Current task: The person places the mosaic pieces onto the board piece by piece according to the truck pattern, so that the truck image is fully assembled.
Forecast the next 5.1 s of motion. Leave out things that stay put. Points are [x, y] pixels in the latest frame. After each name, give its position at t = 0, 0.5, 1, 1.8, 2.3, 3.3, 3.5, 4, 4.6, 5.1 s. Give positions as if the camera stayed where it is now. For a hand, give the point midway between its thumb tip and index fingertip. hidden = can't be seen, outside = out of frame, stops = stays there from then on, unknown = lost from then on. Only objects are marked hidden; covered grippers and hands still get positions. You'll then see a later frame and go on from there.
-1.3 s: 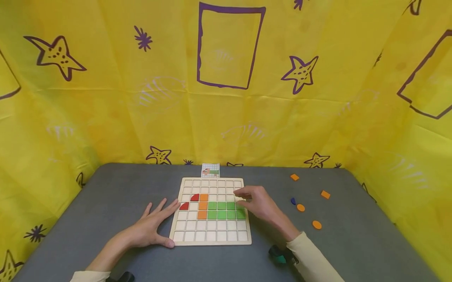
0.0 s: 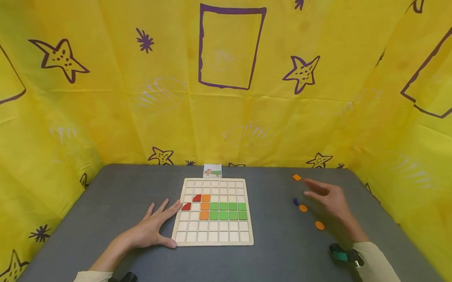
orange square tile: [328, 195] [328, 195] [328, 195] [315, 194] [299, 193] [258, 194] [251, 195] [235, 198] [215, 205] [200, 212]
right hand: [305, 188] [326, 189] [327, 194] [315, 193] [298, 194] [256, 195] [249, 195] [232, 198] [210, 206] [193, 215]

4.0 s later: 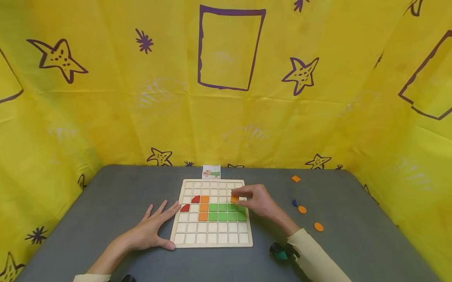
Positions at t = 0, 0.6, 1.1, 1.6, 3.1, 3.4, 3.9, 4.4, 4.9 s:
orange square tile: [234, 199] [214, 206] [199, 213] [193, 216] stops
right hand: [231, 199] [209, 207] [192, 216] [186, 220] [220, 197] [237, 191] [264, 182] [284, 175] [294, 176]

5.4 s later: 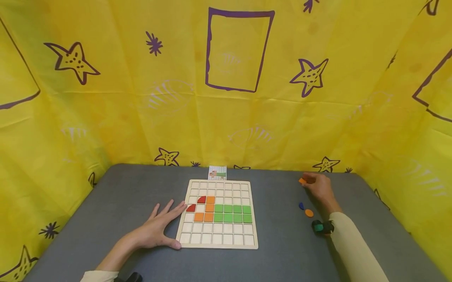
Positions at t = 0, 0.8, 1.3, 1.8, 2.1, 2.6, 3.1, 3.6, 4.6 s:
orange square tile: [302, 181] [296, 186] [283, 191] [268, 195] [259, 196] [244, 198] [233, 201] [216, 208] [193, 216]
right hand: [302, 180] [295, 185] [282, 190] [265, 195] [257, 196] [241, 199] [229, 201] [212, 209] [187, 218]

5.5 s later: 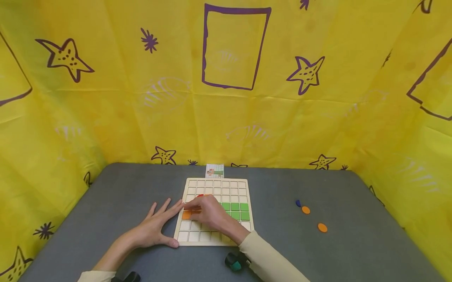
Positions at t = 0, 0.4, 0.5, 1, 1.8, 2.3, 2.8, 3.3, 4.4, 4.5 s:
blue semicircle tile: [298, 203] [298, 203] [298, 203] [298, 203] [298, 203] [298, 203] [298, 203] [298, 203] [289, 202] [287, 202]
right hand: [182, 215] [183, 214] [185, 213] [210, 201] [260, 192] [285, 192] [297, 197] [297, 200] [286, 202] [285, 202]

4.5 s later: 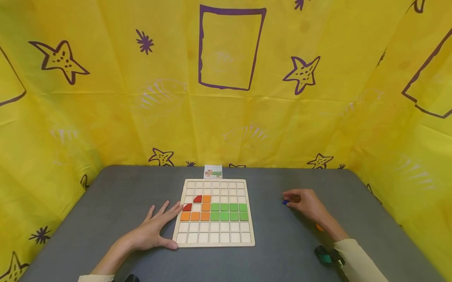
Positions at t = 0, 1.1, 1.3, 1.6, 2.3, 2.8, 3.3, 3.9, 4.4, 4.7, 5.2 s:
blue semicircle tile: [285, 202] [253, 194] [244, 195] [232, 196] [212, 202] [198, 206] [195, 208] stops
right hand: [283, 201] [249, 195] [240, 194] [229, 196] [207, 203] [193, 207] [189, 208] [190, 208] [198, 205] [209, 201] [229, 198]

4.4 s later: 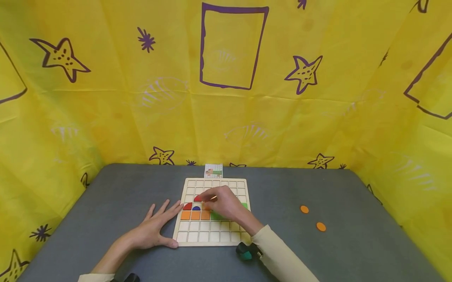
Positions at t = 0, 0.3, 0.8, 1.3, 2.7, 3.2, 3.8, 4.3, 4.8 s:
orange round tile: [304, 209] [304, 209] [304, 209] [304, 209] [304, 209] [304, 210] [290, 206] [272, 205] [254, 207]
right hand: [198, 204] [210, 200] [230, 198] [251, 196] [301, 210] [299, 209] [285, 206] [267, 205] [249, 207]

